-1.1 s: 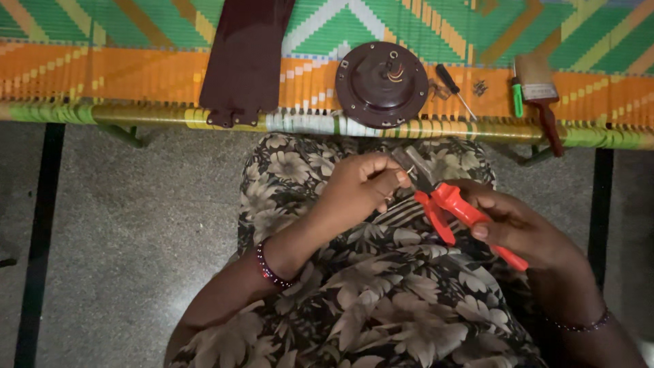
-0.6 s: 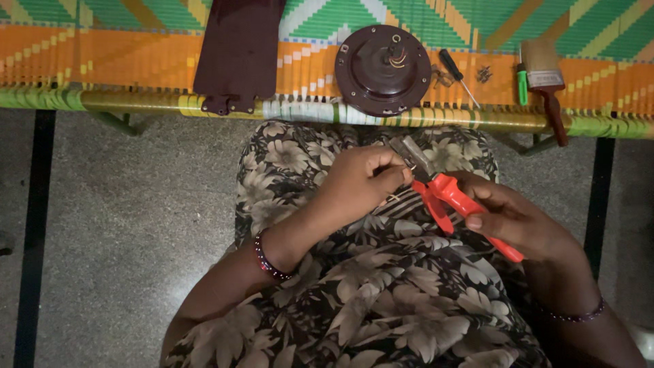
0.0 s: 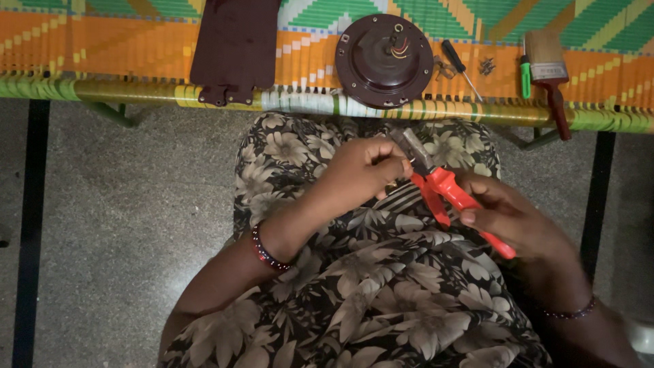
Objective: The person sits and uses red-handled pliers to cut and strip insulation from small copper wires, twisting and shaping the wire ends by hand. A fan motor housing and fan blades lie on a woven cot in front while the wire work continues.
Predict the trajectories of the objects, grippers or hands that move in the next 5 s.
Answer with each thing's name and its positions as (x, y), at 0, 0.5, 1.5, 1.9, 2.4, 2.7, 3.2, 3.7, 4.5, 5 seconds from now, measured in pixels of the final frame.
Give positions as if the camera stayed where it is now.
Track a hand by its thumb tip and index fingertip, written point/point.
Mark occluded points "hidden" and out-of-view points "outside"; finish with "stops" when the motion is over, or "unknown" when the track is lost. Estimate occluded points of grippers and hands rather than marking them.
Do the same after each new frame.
red-handled pliers: (438, 184) (435, 185) (431, 185) (433, 187) (432, 188) (433, 189) (430, 191) stops
left hand: (402, 164)/(406, 172) (399, 162)/(405, 168) (399, 161)/(399, 169) (398, 166)/(398, 173) stops
right hand: (463, 218)/(436, 194) (457, 218)/(437, 198) (449, 213)/(434, 199) (457, 217)/(441, 203) (447, 216)/(430, 205) (452, 218)/(436, 207) (447, 220)/(432, 203) (441, 217)/(429, 207) (433, 219)/(427, 213) (447, 219)/(432, 205)

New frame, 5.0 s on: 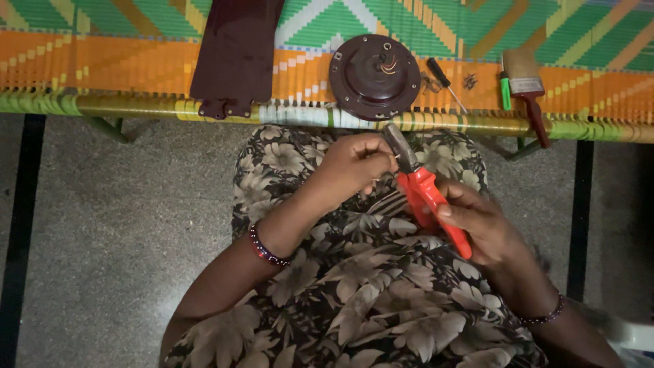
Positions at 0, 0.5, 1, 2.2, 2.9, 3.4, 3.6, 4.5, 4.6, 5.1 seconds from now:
red-handled pliers: (421, 185) (424, 184) (424, 186) (421, 178) (422, 181) (422, 181) (422, 180) (421, 175) (421, 172) (469, 121)
short thin wire piece: (391, 162) (395, 161) (396, 162) (393, 154) (393, 155) (392, 155) (392, 156) (397, 146) (397, 146) (408, 144)
left hand: (387, 162)/(391, 168) (389, 162)/(393, 169) (391, 164)/(393, 169) (392, 154)/(390, 160) (392, 154)/(392, 161) (391, 155)/(391, 162) (391, 155)/(392, 161) (392, 150)/(393, 156) (393, 149)/(394, 155) (400, 149)/(401, 154)
right hand: (441, 209)/(426, 199) (444, 212)/(433, 206) (447, 210)/(427, 202) (443, 200)/(429, 199) (437, 204)/(424, 195) (440, 203)/(428, 198) (436, 203)/(428, 201) (445, 190)/(426, 179) (441, 188)/(423, 173) (489, 126)/(466, 124)

